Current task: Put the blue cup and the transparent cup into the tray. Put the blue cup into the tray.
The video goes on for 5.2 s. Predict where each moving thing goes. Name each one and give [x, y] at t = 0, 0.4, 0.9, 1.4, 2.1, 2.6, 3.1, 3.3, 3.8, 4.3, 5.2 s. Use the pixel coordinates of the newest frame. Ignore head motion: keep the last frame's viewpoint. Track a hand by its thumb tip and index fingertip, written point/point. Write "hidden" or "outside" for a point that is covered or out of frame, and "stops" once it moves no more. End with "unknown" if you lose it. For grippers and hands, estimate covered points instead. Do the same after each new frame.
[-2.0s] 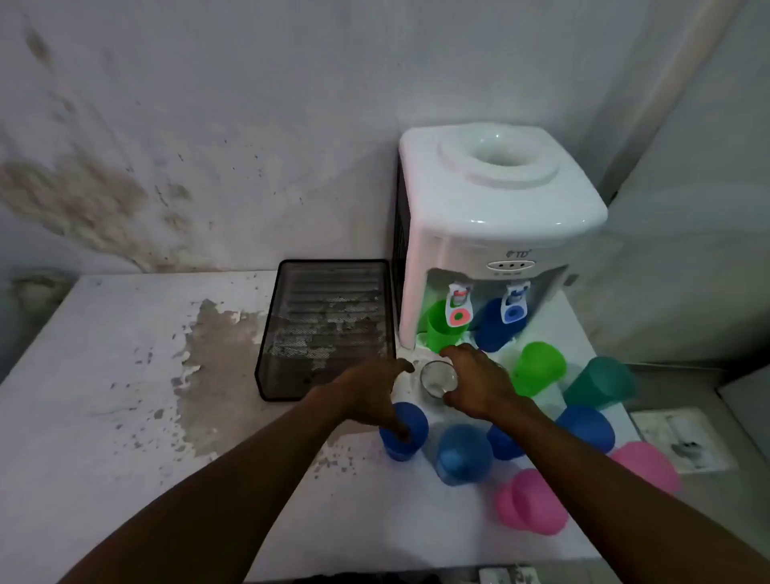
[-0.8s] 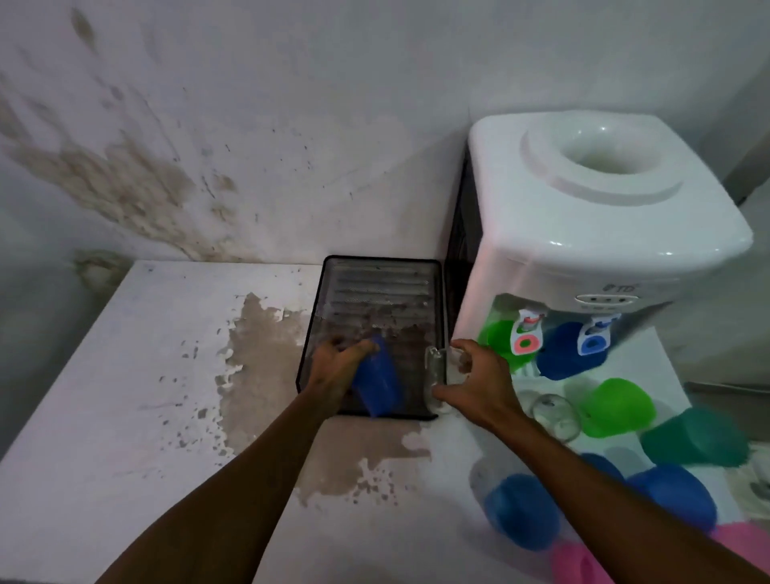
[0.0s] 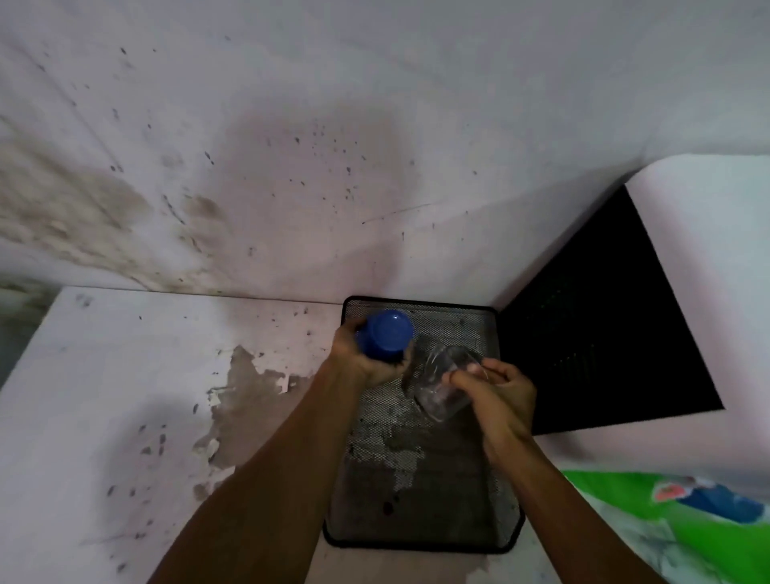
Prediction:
dark blue plastic cup: [386, 336] [379, 325] stops
transparent glass mug: [443, 382] [436, 368] [445, 362] [452, 323] [439, 328] [430, 332] stops
light blue plastic cup: outside outside outside outside outside outside outside outside outside [504, 532] [378, 399]
dark blue plastic cup: outside outside outside outside outside outside outside outside outside outside [476, 433]
left hand: [377, 318]/[397, 334] [361, 313]/[391, 331] [427, 351]/[429, 375] [465, 330]/[442, 319] [482, 340]/[438, 335] [521, 488]/[516, 477] outside outside outside [518, 497]/[486, 475] [403, 401]/[375, 386]
right hand: [446, 375]/[475, 358] [441, 356]/[470, 345] [458, 348]/[452, 352] [470, 392]/[476, 383] [473, 425]/[477, 415] [553, 533]/[553, 508] outside outside outside outside/[645, 542] [456, 425]/[500, 387]

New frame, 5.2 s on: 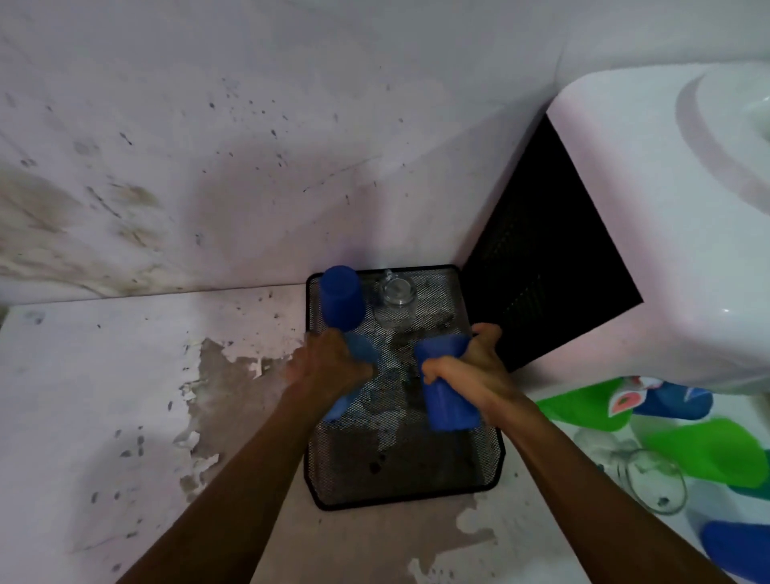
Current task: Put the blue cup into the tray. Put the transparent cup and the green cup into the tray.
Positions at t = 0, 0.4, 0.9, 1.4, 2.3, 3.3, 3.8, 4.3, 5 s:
light blue plastic cup: [351, 367] [356, 355] [361, 339] [351, 334] [342, 343] stops
dark blue plastic cup: [448, 383] [432, 325] [431, 295] [427, 288] [438, 285] stops
transparent glass mug: [647, 479] [647, 479] [647, 479] [647, 479] [647, 479] [647, 479] [647, 479] [648, 486] [584, 506]
green plastic cup: [707, 452] [707, 452] [707, 452] [707, 452] [707, 452] [707, 452] [707, 452] [711, 452] [639, 467]
left hand: [373, 364]/[345, 354] [355, 346]/[346, 328] [363, 358]/[345, 309] [381, 355]/[333, 304] [357, 296]/[338, 257] [598, 499]/[599, 483] [693, 537]/[652, 443] [674, 524]/[633, 448] [609, 539]/[572, 467]
right hand: [423, 375]/[465, 335] [423, 329]/[446, 302] [433, 298]/[440, 258] [420, 310]/[426, 246] [385, 304]/[380, 258] [620, 521]/[614, 489] outside [768, 514]/outside [648, 528]/[655, 448]

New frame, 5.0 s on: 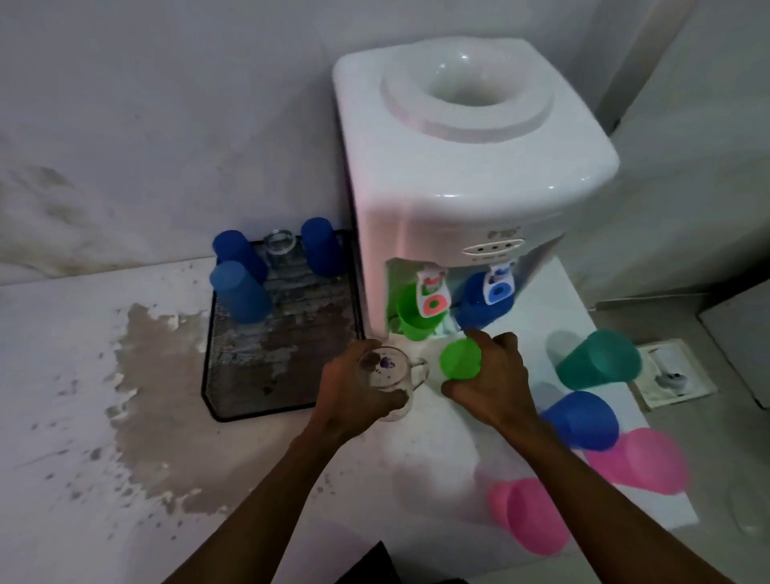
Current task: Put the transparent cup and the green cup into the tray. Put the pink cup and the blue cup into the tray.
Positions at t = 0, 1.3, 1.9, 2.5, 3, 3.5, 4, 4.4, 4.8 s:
transparent glass mug: [390, 377] [293, 293] [290, 287] stops
green plastic cup: [461, 360] [325, 318] [318, 296] [315, 285] [318, 275] [325, 277] stops
dark blue plastic cup: [581, 421] [581, 421] [581, 421] [581, 421] [581, 421] [581, 421] [581, 421] [569, 422] [565, 420]
left hand: [405, 396]/[385, 351] [284, 278]/[308, 285] [274, 269]/[307, 280] [269, 271]/[305, 308] [275, 268]/[307, 304] [282, 298]/[295, 313] [420, 395]/[427, 384] [539, 564]/[550, 452] [515, 539]/[538, 468]
right hand: [440, 390]/[459, 337] [296, 327]/[334, 304] [313, 297]/[322, 272] [316, 278]/[320, 259] [311, 290]/[325, 243] [300, 317]/[317, 265] [435, 392]/[445, 365] [566, 456]/[580, 392] [569, 445]/[586, 390]

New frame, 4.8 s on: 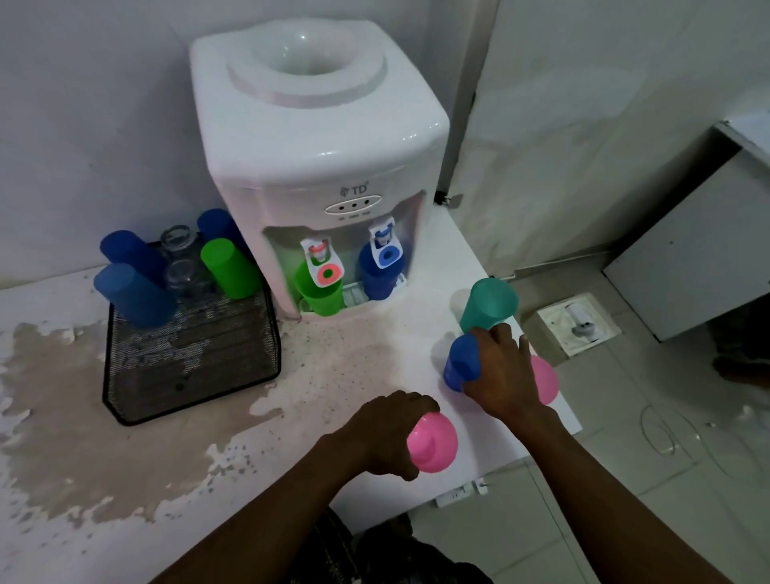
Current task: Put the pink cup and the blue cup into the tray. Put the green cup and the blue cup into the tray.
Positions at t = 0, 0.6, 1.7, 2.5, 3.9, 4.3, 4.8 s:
pink plastic cup: [431, 442] [244, 377] [163, 345] [146, 334] stops
dark blue plastic cup: [462, 362] [318, 358] [219, 327] [187, 312] stops
green plastic cup: [319, 290] [319, 290] [319, 290] [319, 290] [319, 290] [318, 285] [267, 353]
dark blue plastic cup: [379, 271] [379, 271] [379, 271] [379, 271] [379, 271] [377, 264] [376, 293]
left hand: [416, 470]/[435, 405] [239, 361]/[218, 332] [118, 316]/[160, 344] [145, 339]/[96, 301] [339, 309]/[292, 282] [346, 287]/[299, 275] [275, 338]/[253, 337]
right hand: [462, 381]/[472, 331] [288, 378]/[312, 318] [201, 304]/[189, 326] [171, 334]/[189, 281] [358, 296]/[401, 267] [360, 273]/[396, 249] [361, 297]/[392, 274]

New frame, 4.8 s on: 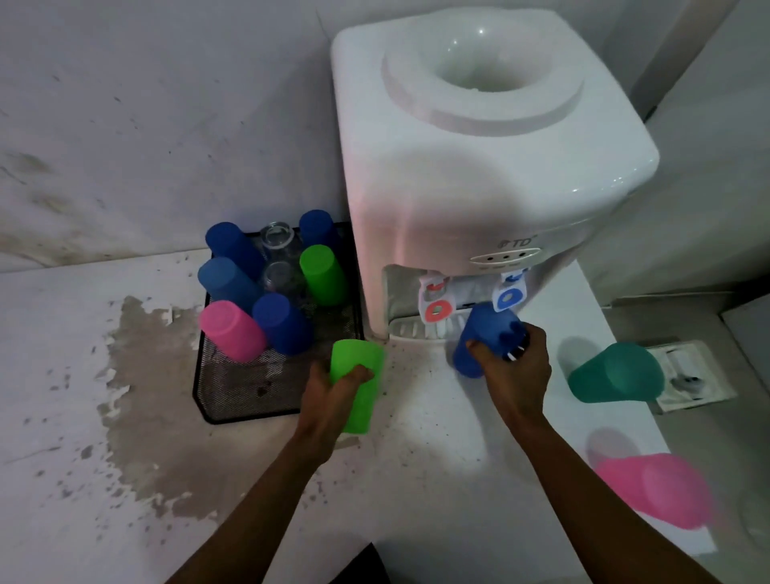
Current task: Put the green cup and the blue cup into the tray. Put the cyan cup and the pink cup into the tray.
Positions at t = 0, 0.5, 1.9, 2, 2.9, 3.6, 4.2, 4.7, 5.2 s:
green plastic cup: [356, 383] [342, 320] [326, 313] stops
dark blue plastic cup: [486, 338] [425, 394] [324, 377] [317, 363] [326, 359] stops
teal plastic cup: [616, 373] [616, 373] [616, 373] [616, 373] [616, 373] [607, 364] [565, 368] [369, 399] [254, 408]
pink plastic cup: [657, 488] [657, 488] [657, 488] [657, 488] [657, 488] [606, 457] [589, 446] [441, 427] [342, 425]
left hand: [369, 372]/[343, 361] [340, 332]/[325, 299] [336, 400]/[311, 349] [329, 381]/[302, 338] [414, 408]/[404, 375] [648, 426]/[632, 337] [630, 427]/[587, 346] [382, 399]/[357, 358] [212, 392]/[234, 395]
right hand: [471, 343]/[510, 320] [412, 375]/[444, 360] [373, 375]/[370, 398] [376, 383]/[374, 401] [441, 414]/[457, 396] [625, 501]/[720, 467] [605, 485]/[675, 451] [432, 438]/[460, 391] [271, 400]/[280, 415]

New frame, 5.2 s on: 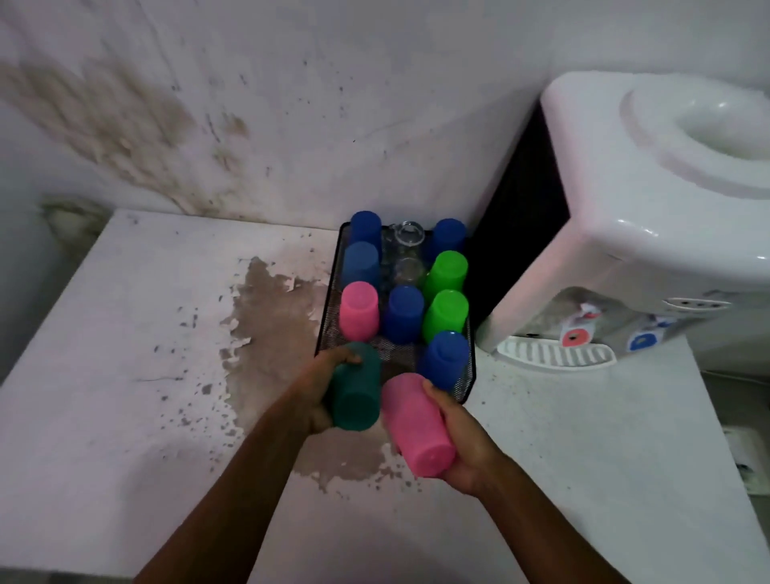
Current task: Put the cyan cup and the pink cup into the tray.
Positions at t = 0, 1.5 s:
teal plastic cup: [355, 387] [359, 346]
pink plastic cup: [417, 424] [381, 353]
left hand: [362, 363]/[368, 370] [361, 374]/[347, 319]
right hand: [417, 382]/[408, 399] [401, 359]/[395, 323]

